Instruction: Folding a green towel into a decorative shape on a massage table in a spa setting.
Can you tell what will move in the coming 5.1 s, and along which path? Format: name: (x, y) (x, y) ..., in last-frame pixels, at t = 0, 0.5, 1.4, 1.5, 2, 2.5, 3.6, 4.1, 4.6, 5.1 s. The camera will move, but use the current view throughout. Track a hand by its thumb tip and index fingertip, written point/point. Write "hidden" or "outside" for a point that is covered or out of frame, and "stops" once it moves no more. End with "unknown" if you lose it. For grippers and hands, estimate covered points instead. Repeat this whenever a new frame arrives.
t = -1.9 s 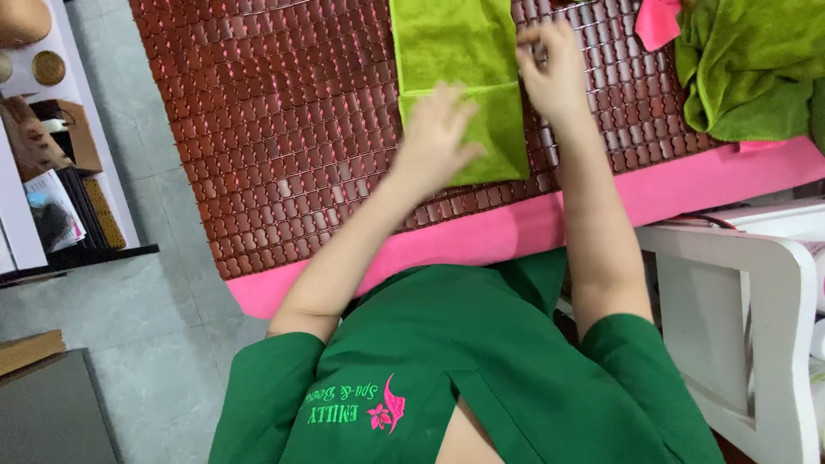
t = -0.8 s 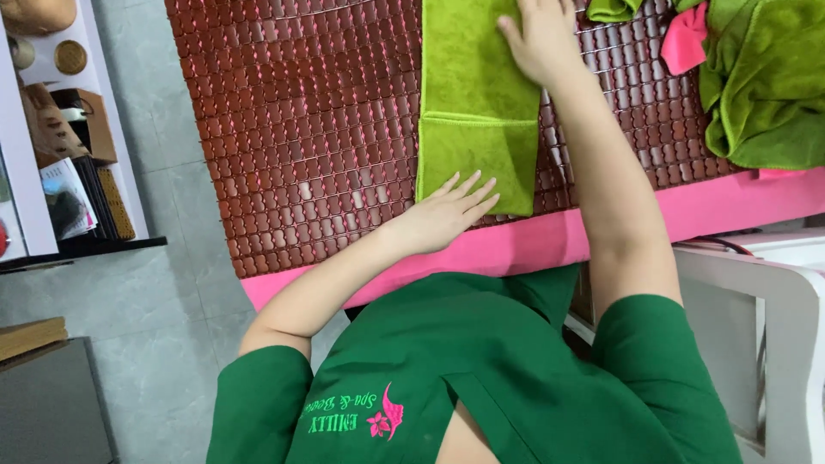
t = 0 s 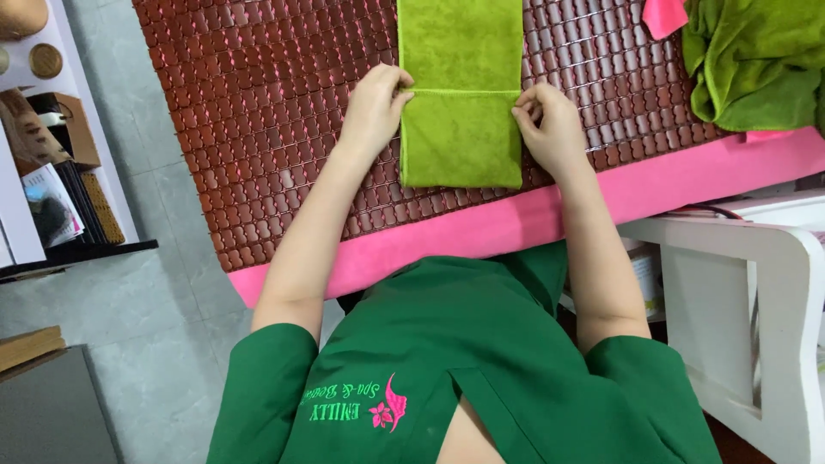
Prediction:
green towel: (460, 88) (461, 87) (460, 85) (460, 84) (461, 75) (460, 73) (460, 69) stops
left hand: (413, 95)/(413, 84) (469, 176)/(474, 127) (427, 145)/(448, 139) (441, 157)/(464, 145) (423, 179)/(466, 149) (445, 166)/(464, 148) (438, 117)/(456, 115) (455, 142)/(461, 113) (446, 141)/(475, 116) (449, 134)/(471, 112)
right hand: (518, 108)/(520, 107) (482, 148)/(479, 114) (500, 147)/(498, 134) (499, 147)/(496, 137) (420, 106)/(407, 67) (480, 161)/(471, 150) (497, 122)/(490, 115) (468, 105)/(450, 96) outside (500, 129)/(489, 115)

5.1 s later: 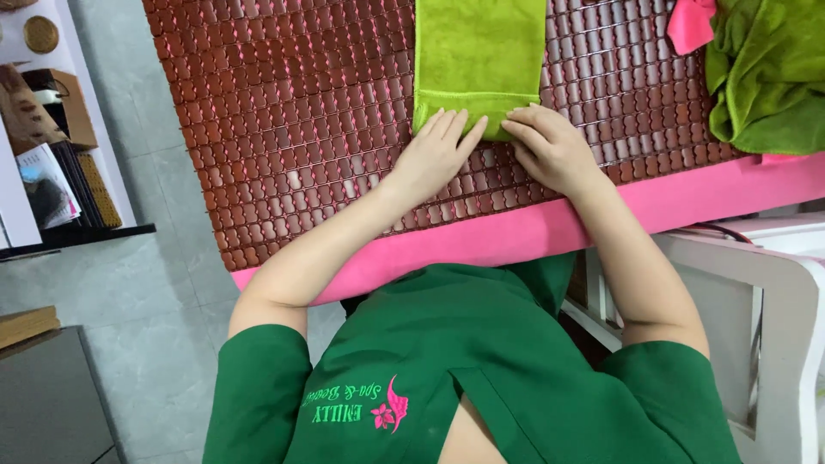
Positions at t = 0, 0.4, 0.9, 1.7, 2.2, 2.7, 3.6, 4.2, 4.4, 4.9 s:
left hand: (461, 142)/(486, 121) (449, 126)/(468, 104) (461, 82)/(465, 79) (481, 121)/(506, 80) (477, 159)/(504, 134) (465, 163)/(502, 131) (462, 122)/(480, 101) (484, 78)/(479, 72) (479, 93)/(491, 81) (475, 126)/(496, 78)
right hand: (515, 139)/(504, 125) (522, 122)/(513, 104) (524, 79)/(522, 79) (520, 104)/(514, 71) (514, 149)/(509, 124) (487, 5)/outside (522, 126)/(523, 106) (529, 80)/(528, 81) (529, 79)/(535, 84) (532, 106)/(511, 89)

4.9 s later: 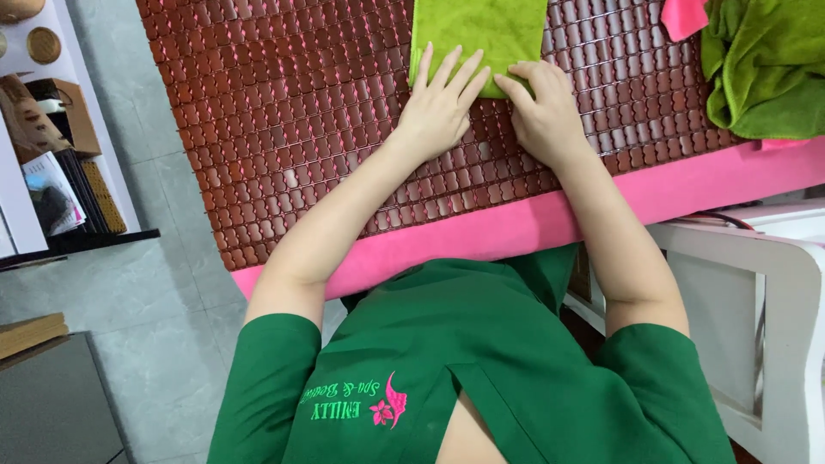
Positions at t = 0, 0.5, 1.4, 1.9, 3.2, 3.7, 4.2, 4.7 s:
green towel: (478, 46) (481, 54) (481, 65) (479, 60) (484, 73) (492, 62) (468, 64) (480, 54)
left hand: (469, 117)/(489, 67) (451, 100)/(479, 75) (473, 92)/(473, 84) (479, 107)/(492, 75) (488, 123)/(488, 95) (493, 74)/(482, 68) (500, 133)/(503, 67) (490, 137)/(504, 75)
right hand: (524, 94)/(502, 76) (525, 107)/(510, 89) (532, 99)/(521, 92) (517, 107)/(502, 91) (518, 120)/(503, 94) (527, 76)/(517, 74) (467, 19)/outside unknown

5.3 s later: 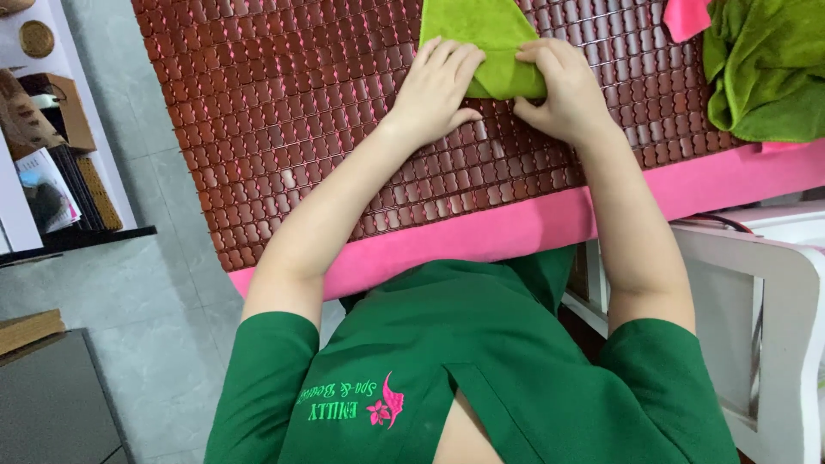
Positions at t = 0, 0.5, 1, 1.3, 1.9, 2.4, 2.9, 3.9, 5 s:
green towel: (487, 57) (486, 98) (481, 106) (470, 96) (470, 67) (486, 41) (491, 12) (488, 144) (484, 131)
left hand: (484, 119)/(481, 53) (494, 156)/(484, 93) (501, 139)/(475, 95) (497, 185)/(493, 135) (481, 155)/(482, 89) (458, 90)/(475, 31) (452, 33)/outside (494, 147)/(505, 111) (479, 128)/(476, 131)
right hand: (523, 97)/(522, 57) (524, 130)/(520, 103) (501, 131)/(500, 110) (497, 105)/(493, 87) (491, 76)/(484, 70) (528, 82)/(519, 66) (539, 113)/(536, 97) (547, 107)/(560, 110) (516, 136)/(501, 145)

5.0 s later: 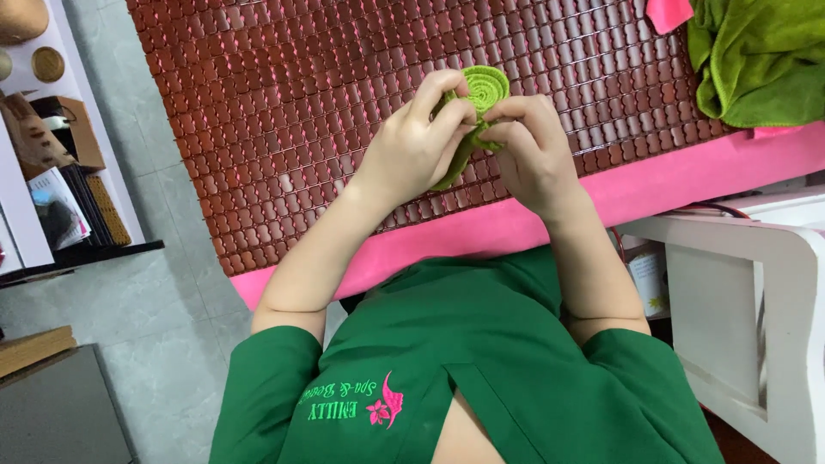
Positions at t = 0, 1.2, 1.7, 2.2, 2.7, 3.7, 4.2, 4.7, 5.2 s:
green towel: (469, 119) (470, 115) (476, 115) (477, 111) (462, 112) outside outside outside outside
green towel: (761, 64) (761, 64) (761, 64) (761, 64) (761, 64) (761, 64) (761, 64) (761, 64) (793, 37)
left hand: (464, 116)/(461, 118) (468, 123)/(464, 124) (473, 121)/(477, 125) (483, 123)/(457, 118) (470, 136)/(458, 129) (171, 24)/outside outside outside (324, 49)/(297, 24)
right hand: (501, 122)/(486, 132) (481, 134)/(484, 124) (498, 133)/(498, 130) (473, 136)/(487, 127) (478, 133)/(479, 127) (528, 123)/(534, 109) (513, 141)/(514, 131) (513, 145)/(513, 136) (689, 50)/(706, 27)

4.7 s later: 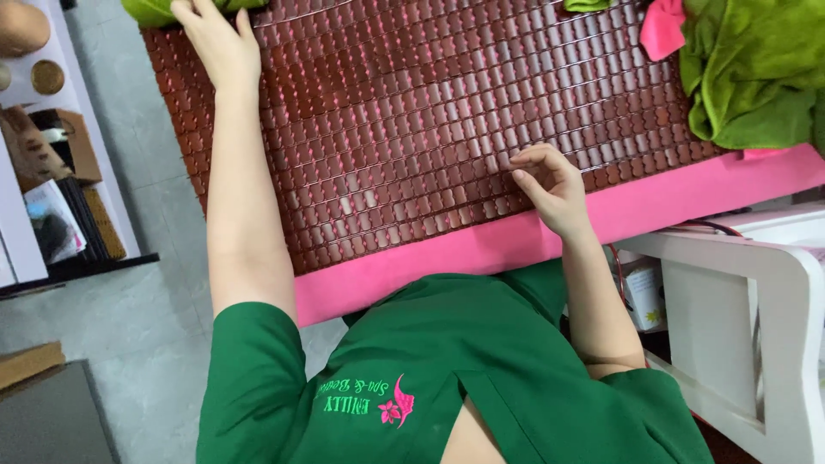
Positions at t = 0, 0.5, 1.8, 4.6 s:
green towel: (755, 75) (780, 79) (538, 229) (505, 34)
left hand: (238, 10)/outside (330, 74)/(304, 50) (471, 185)/(489, 171) (306, 82)/(342, 60)
right hand: (516, 171)/(515, 162) (680, 83)/(696, 63) (551, 191)/(544, 176) (739, 34)/(695, 26)

